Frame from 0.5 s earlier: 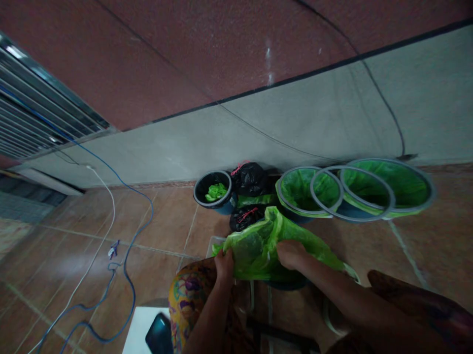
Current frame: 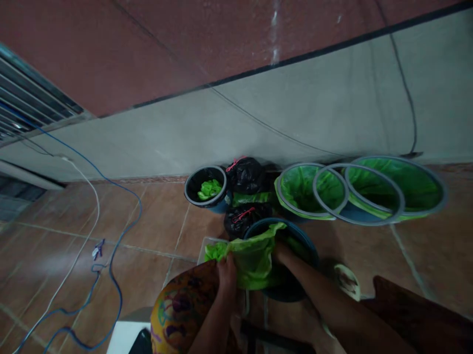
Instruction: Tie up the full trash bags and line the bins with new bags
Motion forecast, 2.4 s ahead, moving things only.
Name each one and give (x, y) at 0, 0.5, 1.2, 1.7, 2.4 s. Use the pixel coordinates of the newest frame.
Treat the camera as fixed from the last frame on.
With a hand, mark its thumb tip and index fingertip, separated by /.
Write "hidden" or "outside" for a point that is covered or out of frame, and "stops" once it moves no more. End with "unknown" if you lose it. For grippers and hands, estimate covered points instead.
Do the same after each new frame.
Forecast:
green plastic trash bag: (256, 258) (260, 256) (264, 256) (268, 251) (268, 251)
left hand: (232, 253)/(236, 262) (244, 255)/(248, 263) (243, 260)/(242, 248) (249, 234)/(253, 244) (244, 240)/(249, 238)

